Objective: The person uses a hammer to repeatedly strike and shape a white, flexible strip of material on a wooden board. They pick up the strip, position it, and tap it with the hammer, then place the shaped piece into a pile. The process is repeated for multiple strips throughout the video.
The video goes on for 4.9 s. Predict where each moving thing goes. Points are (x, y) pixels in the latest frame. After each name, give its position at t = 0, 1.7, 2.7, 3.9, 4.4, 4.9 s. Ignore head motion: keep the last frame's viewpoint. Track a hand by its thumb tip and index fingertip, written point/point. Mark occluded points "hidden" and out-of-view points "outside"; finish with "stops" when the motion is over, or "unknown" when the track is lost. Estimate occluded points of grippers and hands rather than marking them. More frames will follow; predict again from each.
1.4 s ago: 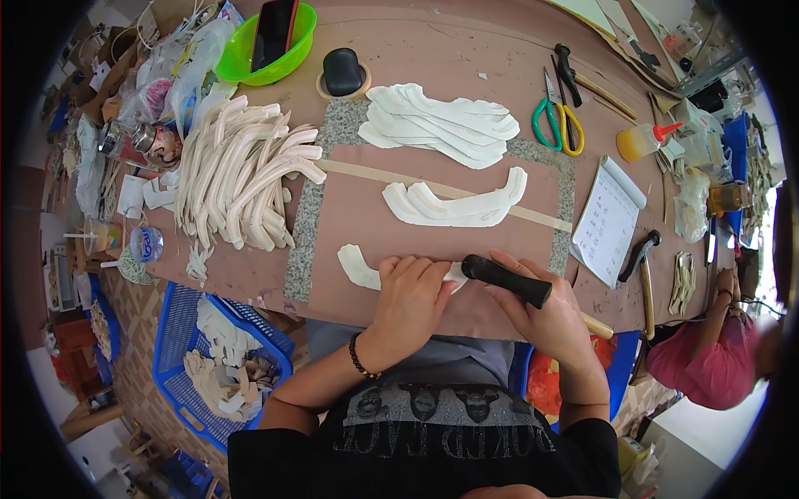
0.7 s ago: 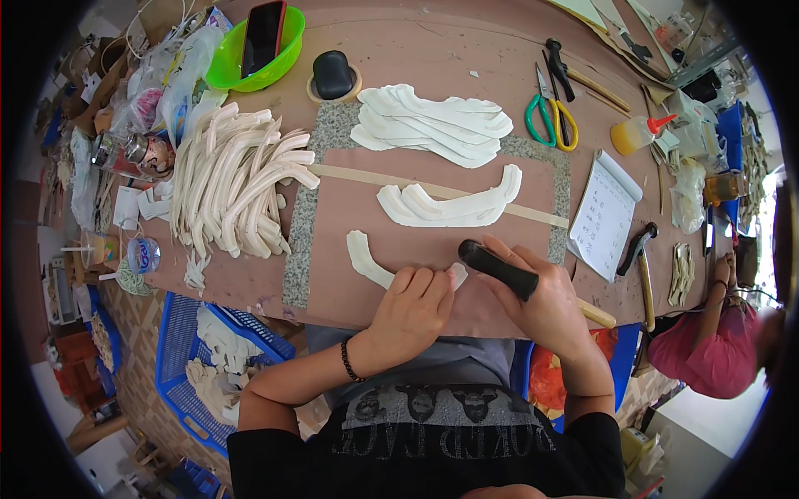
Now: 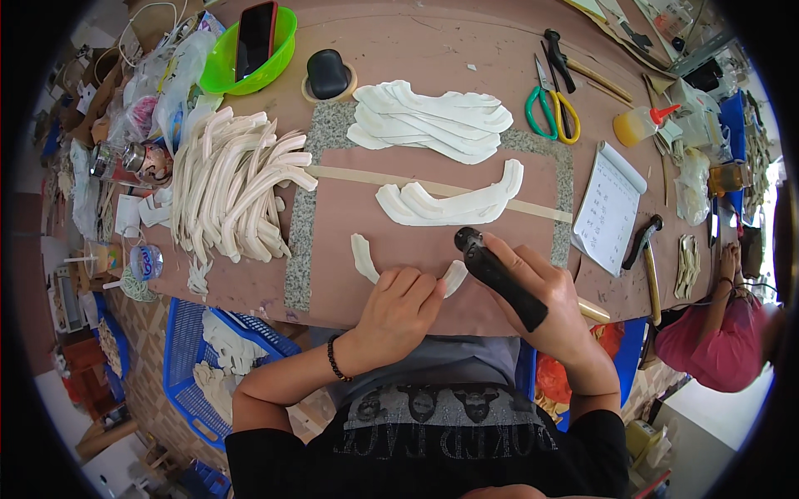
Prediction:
black-headed hammer with wooden handle: (506, 284) (529, 273) (483, 319) (473, 324) (474, 324) (453, 314)
curved white strip: (372, 273) (474, 269) (466, 272) stops
left hand: (429, 307)/(441, 282) (452, 303)/(463, 273) (416, 324)/(427, 303) (402, 320)/(414, 303) (396, 315)/(406, 301) (404, 325)/(406, 315)
right hand: (495, 292)/(484, 235) (523, 292)/(514, 234) (484, 314)/(467, 267) (475, 328)/(456, 280) (475, 328)/(446, 277) (464, 333)/(428, 282)

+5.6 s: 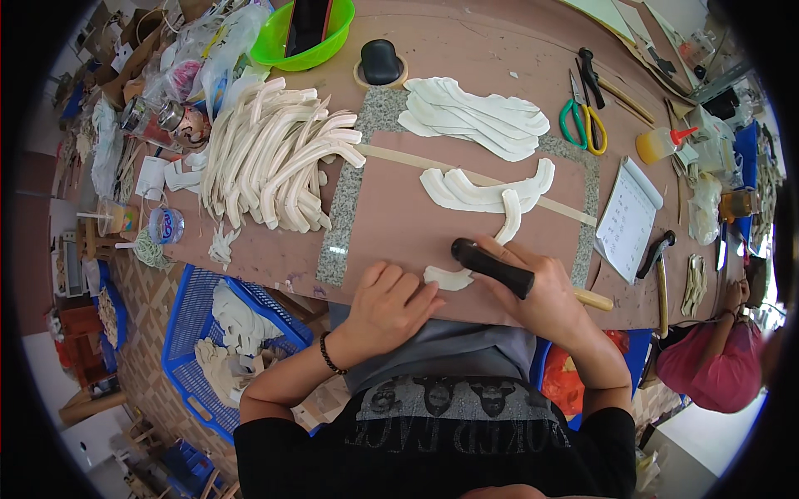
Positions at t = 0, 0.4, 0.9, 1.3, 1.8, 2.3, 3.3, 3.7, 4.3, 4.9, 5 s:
black-headed hammer with wooden handle: (498, 269) (543, 286) (540, 279) (539, 262) (535, 264) (530, 257) (511, 247) (503, 251) (497, 252) (531, 261) (523, 263)
curved white strip: (498, 241) (410, 313) (424, 295) (420, 301) (417, 307) (417, 310) (438, 285) (417, 332) (424, 343) (480, 263) (475, 262)
left hand: (433, 299)/(432, 282) (483, 262)/(491, 249) (477, 259)/(485, 252) (473, 267)/(481, 257) (460, 268)/(474, 256) (453, 266)/(465, 254) (448, 264)/(453, 249) (447, 275)/(455, 261) (450, 273)/(455, 260) (452, 275)/(468, 263) (450, 279)/(467, 263)
right hand: (492, 287)/(475, 237) (520, 297)/(523, 260) (520, 287)/(527, 252) (528, 273)/(531, 234) (522, 275)/(519, 234) (510, 271)/(506, 226) (495, 261)/(494, 223) (497, 270)/(488, 221) (494, 265)/(483, 220) (510, 271)/(513, 229) (507, 272)/(508, 230)

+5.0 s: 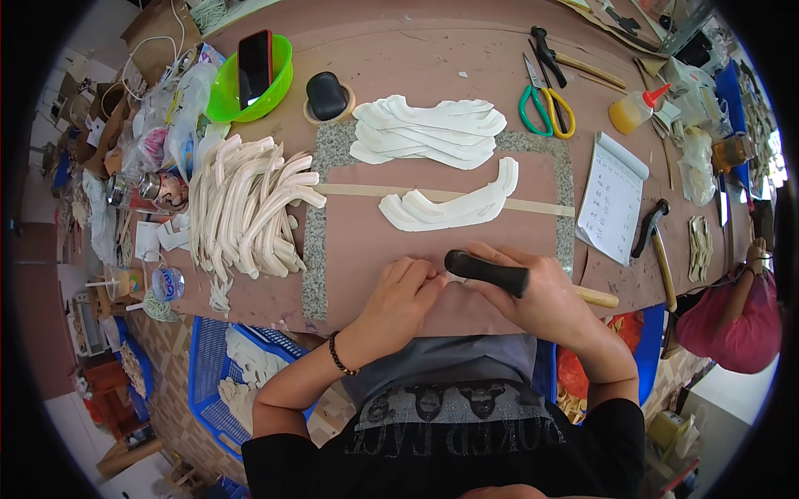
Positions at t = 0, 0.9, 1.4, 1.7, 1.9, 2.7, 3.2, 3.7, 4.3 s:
black-headed hammer with wooden handle: (493, 273) (469, 284) (511, 282) (510, 284) (501, 278) (472, 276) (460, 293) (447, 284) (439, 285)
curved white strip: (451, 277) (428, 290) (454, 281) (456, 281) (450, 283) (429, 288) (424, 294) (415, 296) (412, 298)
left hand: (429, 297)/(442, 279) (415, 317)/(423, 293) (423, 298)/(440, 283) (423, 308)/(443, 284) (417, 311)/(436, 284) (408, 306)/(418, 290) (408, 305)/(415, 292) (404, 305)/(401, 293) (403, 309)/(401, 295)
right hand: (478, 285)/(473, 242) (470, 294)/(447, 253) (495, 293)/(481, 246) (493, 294)/(489, 253) (487, 295)/(479, 253) (467, 295)/(443, 253) (459, 304)/(434, 261) (434, 301)/(426, 264) (434, 300)/(424, 262)

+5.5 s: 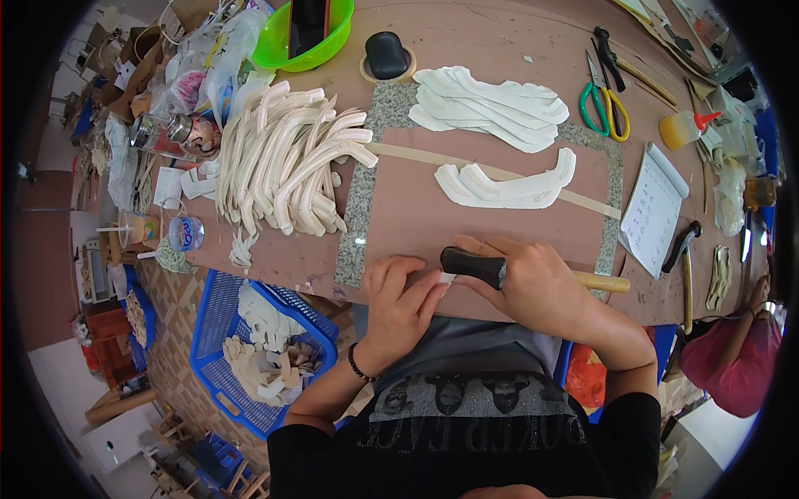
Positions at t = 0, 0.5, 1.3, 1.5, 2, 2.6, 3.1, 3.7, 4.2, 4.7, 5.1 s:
black-headed hammer with wooden handle: (478, 266) (497, 256) (484, 266) (490, 281) (502, 259) (588, 239) (577, 227) (566, 244) (564, 222) (583, 230) (589, 262)
curved white strip: (446, 278) (454, 269) (445, 274) (443, 277) (449, 273) (336, 191) hidden hidden hidden hidden hidden
curved white strip: (522, 191) (522, 191) (522, 191) (522, 191) (522, 191) (522, 191) (552, 184) (541, 188) (543, 183) (495, 254) (444, 241)
left hand: (439, 290)/(436, 272) (441, 285)/(442, 271) (443, 298)/(446, 279) (451, 310)/(449, 287) (462, 313)/(454, 291) (320, 213)/(312, 205) (523, 194)/(533, 180) (507, 189)/(523, 174) (513, 185)/(530, 166) (465, 263)/(476, 247) (512, 257)/(508, 243)
right hand: (479, 282)/(462, 239) (479, 273)/(476, 230) (484, 284)/(459, 237) (482, 289)/(453, 242) (489, 280)/(482, 241) (558, 251)/(566, 222) (554, 242)/(545, 216) (554, 244)/(543, 218) (553, 239)/(537, 215) (556, 248)/(545, 223) (567, 271)/(572, 228)

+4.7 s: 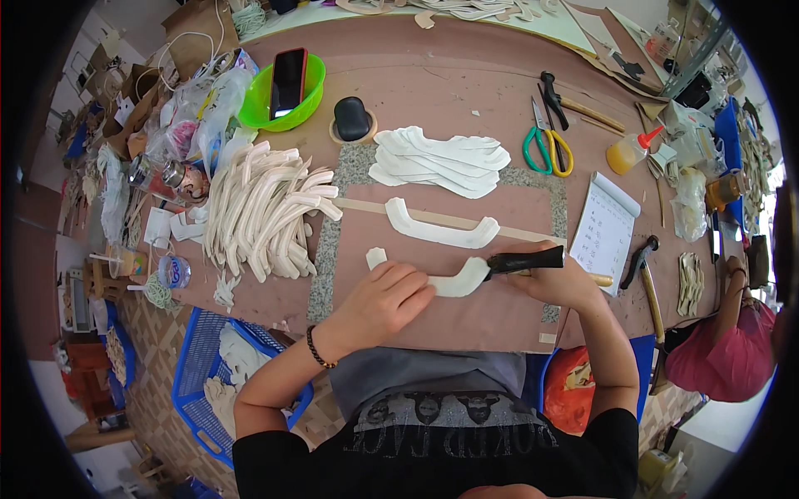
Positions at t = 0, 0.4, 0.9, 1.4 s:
black-headed hammer with wooden handle: (529, 261) (532, 287) (520, 284) (516, 280)
curved white strip: (439, 286) (402, 280) (400, 281) (415, 283)
left hand: (421, 298)/(428, 283) (467, 293)/(461, 280) (466, 295)/(469, 276) (465, 305)/(472, 279)
right hand: (505, 280)/(493, 258) (513, 297)/(514, 259) (502, 298)/(502, 263) (502, 292)/(500, 251)

